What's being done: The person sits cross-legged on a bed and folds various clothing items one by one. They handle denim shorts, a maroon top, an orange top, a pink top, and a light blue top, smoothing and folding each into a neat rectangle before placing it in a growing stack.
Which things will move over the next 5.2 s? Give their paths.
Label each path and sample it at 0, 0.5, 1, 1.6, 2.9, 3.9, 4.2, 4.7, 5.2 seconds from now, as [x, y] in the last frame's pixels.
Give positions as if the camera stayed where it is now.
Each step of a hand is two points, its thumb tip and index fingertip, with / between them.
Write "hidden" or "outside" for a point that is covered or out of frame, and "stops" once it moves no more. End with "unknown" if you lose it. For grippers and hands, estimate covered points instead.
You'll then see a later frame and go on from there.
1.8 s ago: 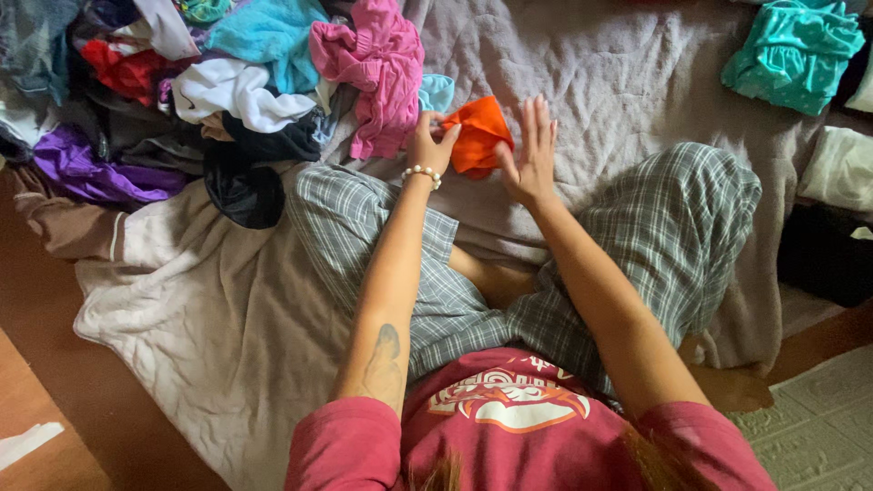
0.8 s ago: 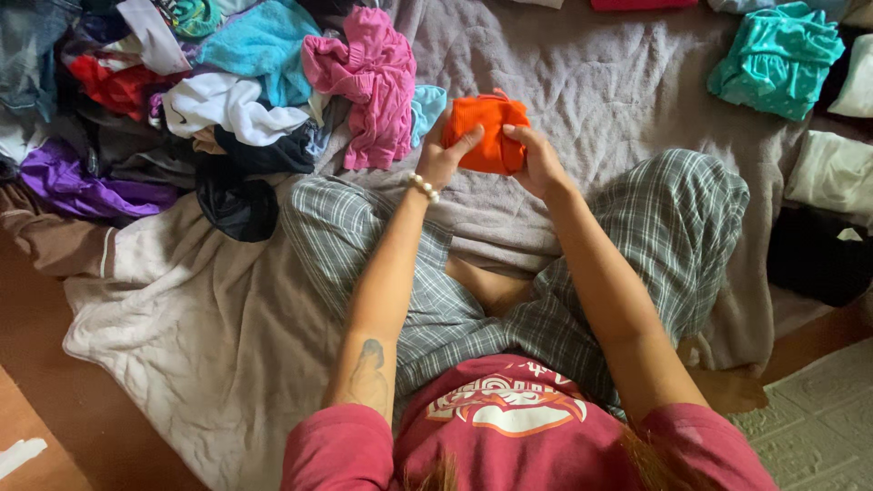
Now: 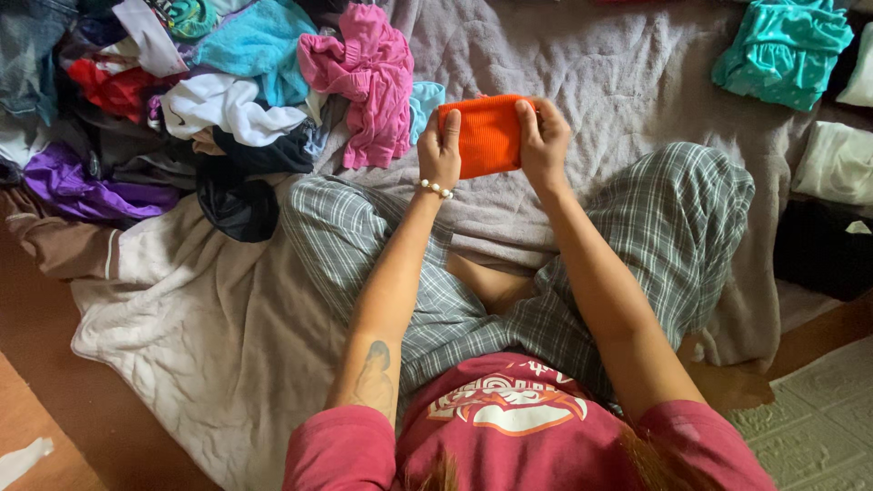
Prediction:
orange ribbed garment: [487, 135] [476, 129] [498, 128] [578, 110] outside outside stops
pink shorts: [366, 78] [366, 78] [366, 78] [366, 78] [366, 78] [366, 78] [366, 78] [354, 69] [405, 79]
left hand: [454, 113]/[455, 117] [442, 115]/[444, 114] [448, 110]/[466, 105] [549, 103]/[545, 70] outside/[862, 36] [377, 78]/[376, 67] [355, 109]/[340, 88] [369, 91]/[353, 76] [397, 107]/[389, 120]
right hand: [522, 103]/[516, 105] [517, 114]/[497, 120] [555, 99]/[538, 109] [631, 74]/[628, 91] outside [769, 35]/outside [568, 59]/outside [433, 132]/[433, 96] [431, 82]/[449, 53]

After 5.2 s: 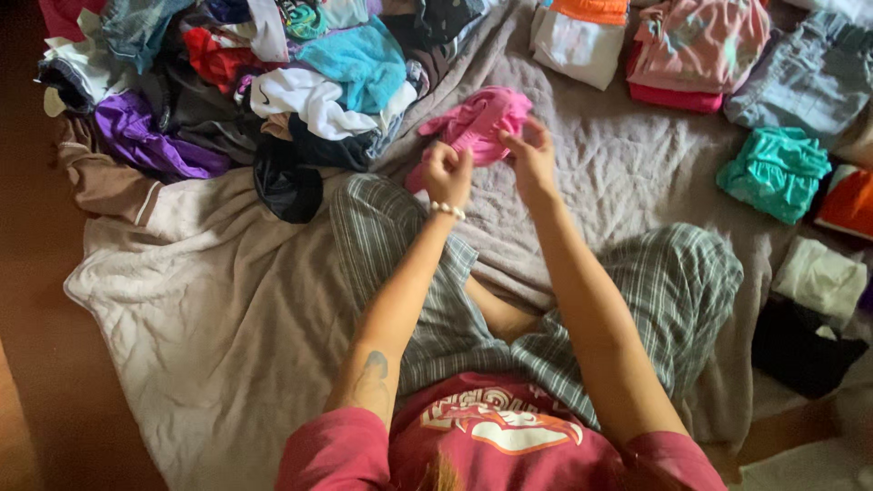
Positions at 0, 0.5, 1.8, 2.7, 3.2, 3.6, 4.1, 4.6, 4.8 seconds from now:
pink shorts: [479, 125] [567, 163] [551, 168] [561, 176] [588, 181] [587, 190] [567, 153] [559, 148] [504, 136]
left hand: [470, 146]/[458, 154] [591, 150]/[613, 107] [516, 120]/[524, 107] [547, 161]/[565, 156] [579, 167]/[564, 164] [582, 185]/[584, 177] [465, 78]/[464, 82] [564, 116]/[563, 113] [463, 91]/[458, 81]
right hand: [506, 133]/[525, 115] [588, 145]/[598, 123] [588, 176]/[589, 152] [599, 171]/[595, 157] [627, 159]/[604, 153] [625, 167]/[598, 159] [689, 165]/[673, 155] [558, 165]/[532, 172] [561, 170]/[552, 178]

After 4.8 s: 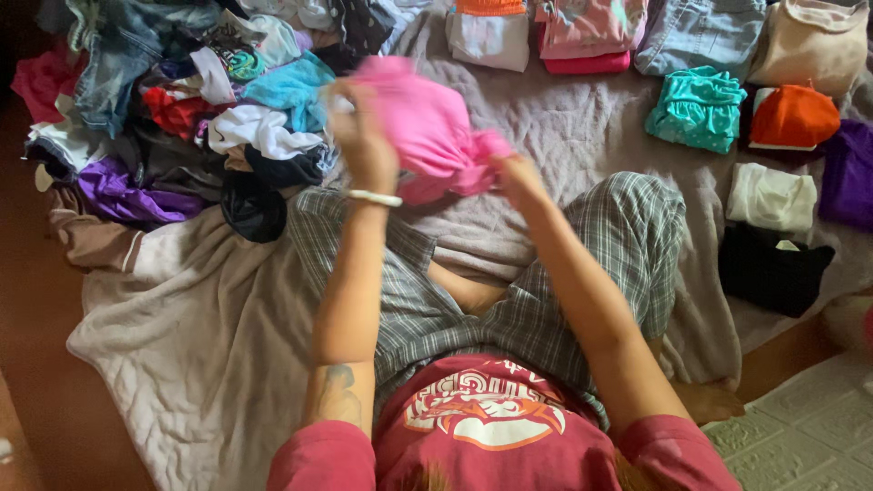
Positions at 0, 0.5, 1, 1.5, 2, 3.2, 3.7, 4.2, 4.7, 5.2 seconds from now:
pink shorts: [430, 134] [491, 136] [494, 153] [480, 151] [507, 141] [501, 128] [492, 170] [483, 190] [456, 153] [487, 59]
left hand: [361, 93]/[359, 88] [463, 133]/[444, 96] [487, 117]/[483, 113] [452, 108]/[462, 103] [501, 142]/[490, 137] [405, 153]/[400, 140] [471, 140]/[495, 99] [466, 156]/[477, 142] [370, 99]/[385, 94] [362, 43]/[348, 44]
right hand: [490, 152]/[485, 162] [542, 115]/[530, 97] [538, 126]/[521, 105] [506, 148]/[501, 133] [526, 113]/[509, 105] [633, 64]/[616, 50] [532, 167]/[510, 124] [519, 150]/[500, 148] [538, 147]/[523, 137] unknown

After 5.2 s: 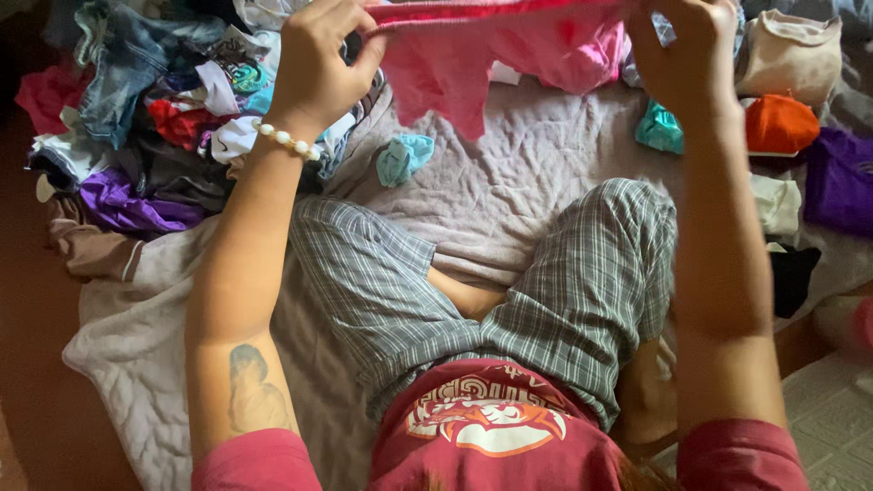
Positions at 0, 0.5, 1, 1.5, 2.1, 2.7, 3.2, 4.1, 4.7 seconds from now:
pink shorts: [494, 52] [488, 138] [522, 137] [547, 131] [550, 120] [523, 132] [528, 126] [527, 173] [523, 177]
left hand: [378, 36]/[366, 36] [397, 76]/[367, 64] [418, 142]/[441, 129] [482, 109]/[508, 70] [530, 102]/[558, 46] [479, 95]/[534, 61] [454, 66]/[484, 24] [454, 224]/[463, 219] [499, 198]/[519, 181]

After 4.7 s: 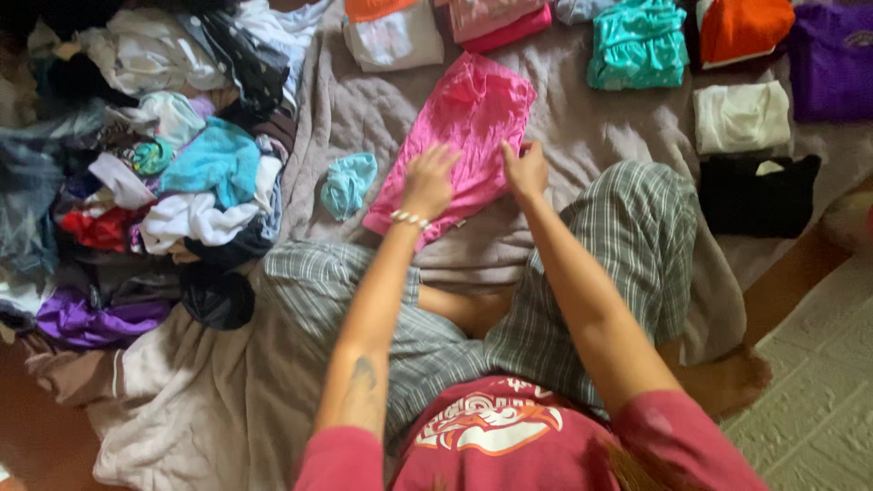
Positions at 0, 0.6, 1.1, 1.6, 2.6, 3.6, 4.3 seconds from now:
left hand: [442, 178]/[457, 151] [478, 111]/[476, 73] [426, 260]/[428, 227] [445, 228]/[441, 194] [493, 187]/[491, 185] [498, 198]/[496, 196] [463, 175]/[458, 179]
right hand: [504, 144]/[523, 147] [508, 157]/[522, 163] [471, 141]/[485, 123] [498, 125]/[489, 109] [519, 102]/[520, 84] [529, 91]/[544, 99] [515, 83]/[519, 80]

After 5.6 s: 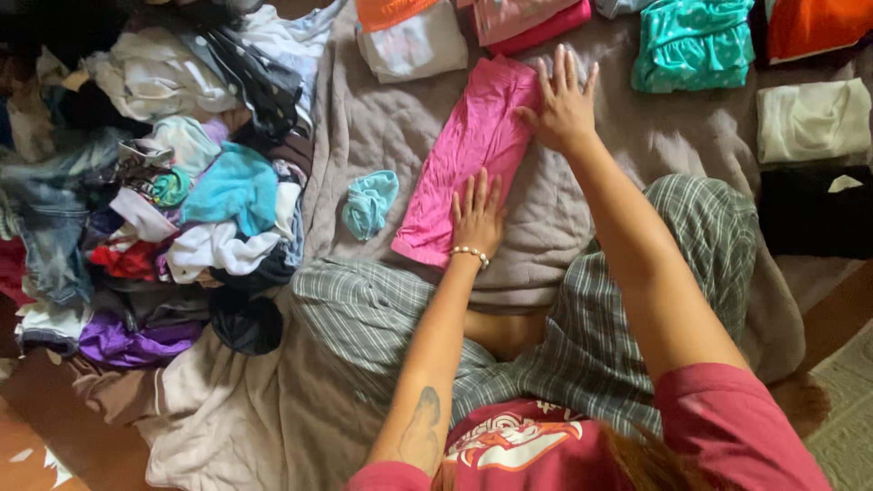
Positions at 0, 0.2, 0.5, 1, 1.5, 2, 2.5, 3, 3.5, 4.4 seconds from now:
pink shorts: [467, 157] [470, 156] [480, 157] [476, 149] [469, 173] [457, 184] [465, 172] [475, 165] [481, 156] outside
left hand: [504, 214]/[497, 177] [499, 217]/[494, 174] [432, 204]/[437, 182] [491, 155]/[505, 153] [442, 152]/[447, 152] [414, 149]/[409, 143] [413, 134]/[435, 147] [457, 154]/[445, 135] [439, 121]/[431, 127] outside
right hand: [517, 116]/[538, 67] [511, 159]/[502, 125] [534, 121]/[539, 96] [528, 93]/[529, 83] [491, 192]/[483, 181] [478, 256]/[456, 231] [477, 182]/[470, 174] [492, 148]/[513, 128] [496, 163]/[532, 153] outside

